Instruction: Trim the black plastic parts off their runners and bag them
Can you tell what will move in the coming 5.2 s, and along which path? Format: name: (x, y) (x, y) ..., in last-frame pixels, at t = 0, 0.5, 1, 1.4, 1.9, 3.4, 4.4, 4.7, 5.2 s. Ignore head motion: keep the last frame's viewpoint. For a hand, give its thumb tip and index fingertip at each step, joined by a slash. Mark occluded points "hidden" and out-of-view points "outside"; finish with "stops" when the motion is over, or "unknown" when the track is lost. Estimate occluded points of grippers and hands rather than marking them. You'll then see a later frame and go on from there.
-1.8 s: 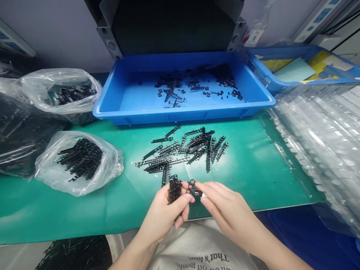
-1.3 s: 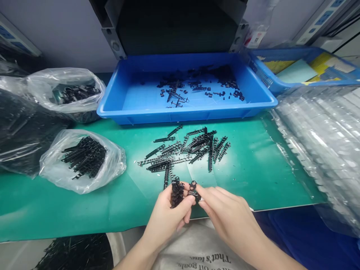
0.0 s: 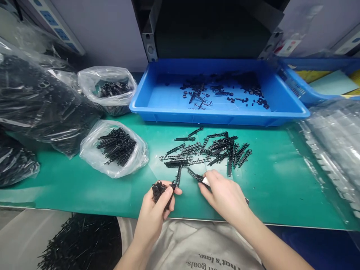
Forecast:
white-handled craft knife: (206, 182) (234, 216) (223, 197) (219, 199) (215, 199) (218, 200) (215, 200) (215, 201) (210, 194)
bunch of black plastic parts: (160, 192) (195, 192) (197, 191) (197, 191) (193, 192) (172, 183) (190, 193) (190, 193) (186, 192)
black plastic strip with ring end: (179, 175) (179, 175) (179, 175) (179, 175) (179, 175) (191, 198) (206, 191) (204, 192) hidden
left hand: (172, 185)/(175, 190) (211, 194)/(203, 199) (214, 194)/(206, 196) (214, 193)/(206, 194) (210, 191)/(202, 190) (189, 186)/(182, 189) (205, 196)/(206, 199) (206, 197)/(204, 199) (201, 193)/(200, 200)
right hand: (203, 182)/(205, 183) (224, 211)/(219, 209) (225, 199)/(212, 186) (221, 200)/(208, 188) (216, 200)/(206, 187) (214, 186)/(203, 191) (218, 202)/(205, 187) (217, 202)/(205, 189) (211, 196)/(202, 183)

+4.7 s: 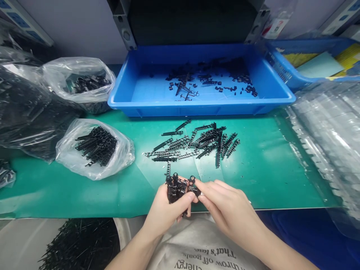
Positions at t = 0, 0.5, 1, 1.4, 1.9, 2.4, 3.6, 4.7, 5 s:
white-handled craft knife: (200, 194) (195, 188) (196, 180) (186, 180) (196, 190) (213, 205) (203, 184) (194, 192) (198, 188)
bunch of black plastic parts: (176, 188) (172, 188) (90, 146) (96, 142) hidden hidden hidden hidden hidden
black plastic strip with ring end: (169, 170) (169, 170) (169, 170) (169, 170) (177, 173) (189, 198) (184, 182) (186, 187) (174, 172)
left hand: (193, 190)/(191, 192) (185, 188)/(186, 194) (101, 145)/(89, 140) (113, 141)/(91, 128) (135, 167)/(138, 162) (185, 197)/(196, 200) (186, 185)/(191, 184) (187, 191)/(190, 196) (174, 177)/(177, 177)
right hand: (202, 195)/(191, 182) (196, 190)/(187, 177) (189, 178)/(186, 172) (179, 181)/(177, 174) (189, 188)/(184, 189) (198, 203)/(194, 206) (201, 185)/(190, 173) (196, 193)/(187, 180) (200, 189)/(190, 176)

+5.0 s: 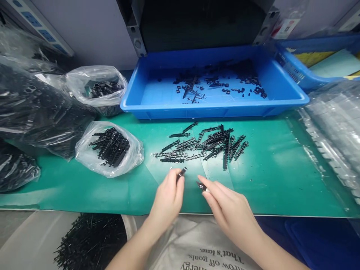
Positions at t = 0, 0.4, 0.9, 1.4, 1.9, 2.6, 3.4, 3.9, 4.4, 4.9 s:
white-handled craft knife: (205, 189) (206, 187) (208, 184) (206, 187) (205, 187) (212, 179) (211, 186) stops
bunch of black plastic parts: hidden (174, 166) (184, 173) (191, 180) (191, 181) (175, 156) (188, 179) (189, 180) stops
left hand: (181, 177)/(184, 178) (175, 166)/(176, 164) (195, 178)/(193, 173) (201, 185)/(198, 184) (201, 184)/(196, 187) (174, 159)/(177, 153) (201, 176)/(200, 176) (201, 179)/(201, 179) stops
right hand: (208, 191)/(197, 177) (209, 188)/(198, 179) (209, 186)/(198, 174) (207, 187)/(199, 174) (206, 189)/(198, 176) (215, 183)/(206, 173) (214, 188)/(202, 175) (213, 188)/(202, 177) stops

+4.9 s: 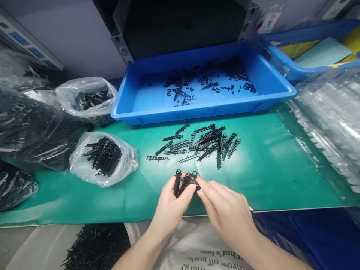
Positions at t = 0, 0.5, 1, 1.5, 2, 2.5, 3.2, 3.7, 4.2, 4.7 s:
white-handled craft knife: (200, 189) (206, 183) (209, 188) (219, 188) (212, 189) (202, 187) (202, 187) (213, 177) (227, 180) (220, 184)
bunch of black plastic parts: (183, 184) (171, 177) (161, 165) (173, 198) (174, 185) (179, 187) (179, 187) (178, 167) (183, 192) (185, 186)
left hand: (193, 181)/(193, 181) (178, 175)/(177, 176) (162, 165)/(166, 162) (185, 183)/(188, 170) (191, 179)/(188, 175) (193, 183)/(191, 179) (193, 182)/(191, 179) (184, 167)/(181, 161) (188, 188)/(187, 188) (202, 188)/(196, 185)
right hand: (203, 191)/(194, 179) (207, 185)/(198, 175) (206, 186)/(197, 176) (201, 188)/(201, 197) (201, 188)/(199, 187) (205, 189)/(194, 178) (205, 189)/(194, 178) (215, 181)/(205, 170) (211, 174)/(205, 172) (212, 183)/(201, 172)

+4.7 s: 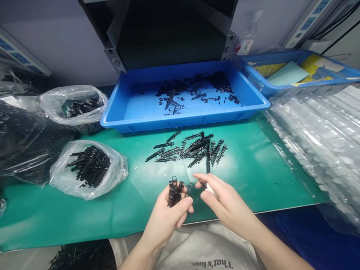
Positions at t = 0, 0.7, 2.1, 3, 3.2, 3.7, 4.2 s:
white-handled craft knife: (208, 189) (194, 199) (216, 197) (198, 200) stops
left hand: (191, 194)/(186, 191) (189, 195)/(185, 196) (191, 201)/(189, 209) (189, 198)/(188, 193) (190, 198)/(189, 192) (190, 197)/(188, 193) (189, 195)/(186, 196)
right hand: (200, 189)/(191, 178) (199, 200)/(185, 189) (199, 194)/(194, 198) (199, 202)/(187, 189) stops

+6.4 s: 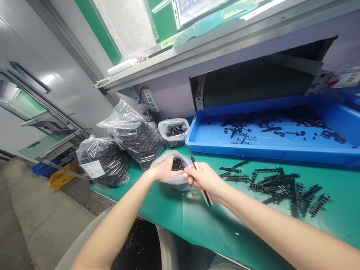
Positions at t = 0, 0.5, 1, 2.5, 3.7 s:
white-handled craft knife: (202, 182) (220, 195) (218, 214) (218, 212) (232, 207)
small open clear bag of black strips: (174, 170) (178, 164) (183, 176) (180, 177) (188, 182)
left hand: (184, 172)/(177, 162) (186, 170)/(178, 150) (193, 191)/(184, 160) (168, 158)/(164, 157) (183, 190)/(198, 181)
right hand: (186, 172)/(188, 179) (199, 179)/(201, 189) (196, 195)/(201, 205) (198, 195)/(203, 202) (211, 194)/(222, 195)

